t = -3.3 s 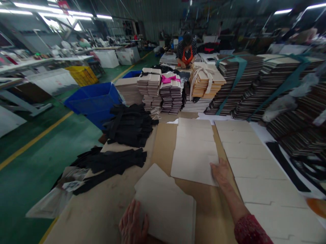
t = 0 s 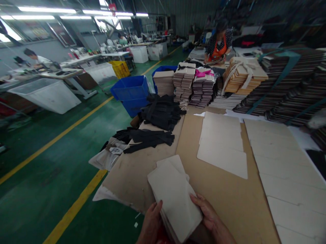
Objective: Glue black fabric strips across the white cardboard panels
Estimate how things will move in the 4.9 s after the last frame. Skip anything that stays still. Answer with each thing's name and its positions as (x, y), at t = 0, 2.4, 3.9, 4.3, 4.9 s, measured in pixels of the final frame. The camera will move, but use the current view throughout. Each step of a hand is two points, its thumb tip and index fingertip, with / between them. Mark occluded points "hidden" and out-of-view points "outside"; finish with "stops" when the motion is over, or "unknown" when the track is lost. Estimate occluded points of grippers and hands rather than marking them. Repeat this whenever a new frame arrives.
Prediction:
stack of white cardboard panels: (171, 193) (167, 195) hidden (156, 197) (149, 202)
white cardboard panel: (176, 200) (224, 180) (222, 169) stops
white cardboard panel: hidden (169, 198) (216, 195) (218, 193) (219, 189)
white cardboard panel: hidden hidden hidden (157, 201) (152, 206)
right hand: (191, 196)/(186, 194) (215, 182)/(213, 179) (241, 194)/(241, 193) (242, 194)/(248, 191) (176, 200)/(177, 200)

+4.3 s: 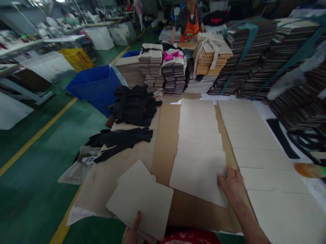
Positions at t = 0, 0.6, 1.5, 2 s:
stack of white cardboard panels: (140, 201) (131, 209) (127, 203) (120, 208)
white cardboard panel: (141, 205) (135, 213) (192, 201) (192, 201)
left hand: (139, 213)/(137, 210) (134, 221)/(133, 215) (133, 217)/(132, 212) (126, 224)/(121, 214)
right hand: (219, 174)/(224, 168) (159, 199)/(161, 197) (217, 193)/(216, 192) (220, 195)/(219, 192)

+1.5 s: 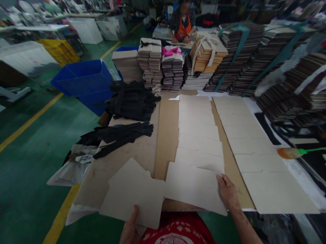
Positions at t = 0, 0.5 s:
stack of white cardboard panels: (132, 195) (126, 199)
left hand: (140, 207)/(137, 203) (134, 213)/(127, 206)

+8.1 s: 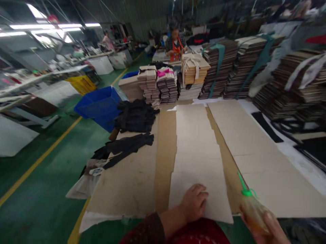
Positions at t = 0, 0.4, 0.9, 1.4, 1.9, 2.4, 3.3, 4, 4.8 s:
glue bottle with green nozzle: (254, 211) (243, 220) (242, 230) (228, 219) (228, 218) (230, 217) (231, 215) (226, 214) (192, 205)
left hand: (204, 204)/(208, 198) (178, 206)/(182, 197) (179, 203)/(183, 197) (180, 203)/(183, 197) (180, 203)/(182, 196) (180, 203)/(182, 197) (180, 203)/(182, 197) (179, 204)/(180, 197) (178, 205)/(178, 196)
right hand: (265, 215)/(254, 208) (242, 220)/(247, 214) (233, 226)/(246, 224) (223, 218)/(229, 212) (222, 216)/(228, 211) (225, 215)/(228, 209) (227, 214)/(230, 208) (219, 211)/(226, 208) (190, 206)/(191, 200)

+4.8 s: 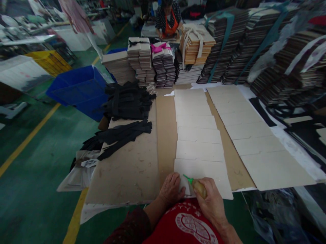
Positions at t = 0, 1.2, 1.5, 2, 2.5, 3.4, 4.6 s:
glue bottle with green nozzle: (199, 188) (211, 172) (203, 162) (200, 157) (198, 159) (224, 159) (231, 164)
left hand: (182, 188)/(182, 180) (179, 169)/(181, 167) (180, 161)/(181, 157) (180, 162)/(181, 158) (180, 162)/(181, 158) (179, 157)/(180, 155) (178, 152)/(182, 146)
right hand: (197, 189)/(197, 183) (207, 171)/(212, 169) (199, 162)/(203, 158) (198, 158)/(198, 154) (196, 159)/(196, 156) (221, 158)/(225, 156) (229, 164)/(230, 161)

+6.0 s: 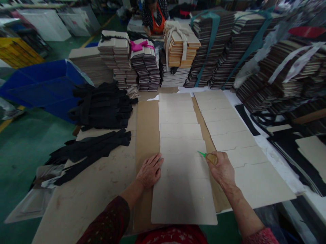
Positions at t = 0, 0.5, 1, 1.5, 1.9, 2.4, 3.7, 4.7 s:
glue bottle with green nozzle: (211, 159) (209, 160) (216, 160) (185, 157) (179, 156) (182, 155) (178, 137) (191, 133)
left hand: (158, 170)/(164, 159) (158, 169)/(164, 159) (159, 168)/(163, 159) (162, 163)/(165, 155) (162, 164)/(165, 155) (162, 164)/(165, 155) (163, 147)/(165, 139) (162, 147)/(165, 139)
right hand: (208, 159)/(211, 155) (206, 159)/(209, 155) (209, 159)/(216, 156) (182, 159)/(184, 153) (178, 157)/(177, 154) (180, 156)/(180, 153) (176, 138)/(178, 134) (186, 132)/(191, 130)

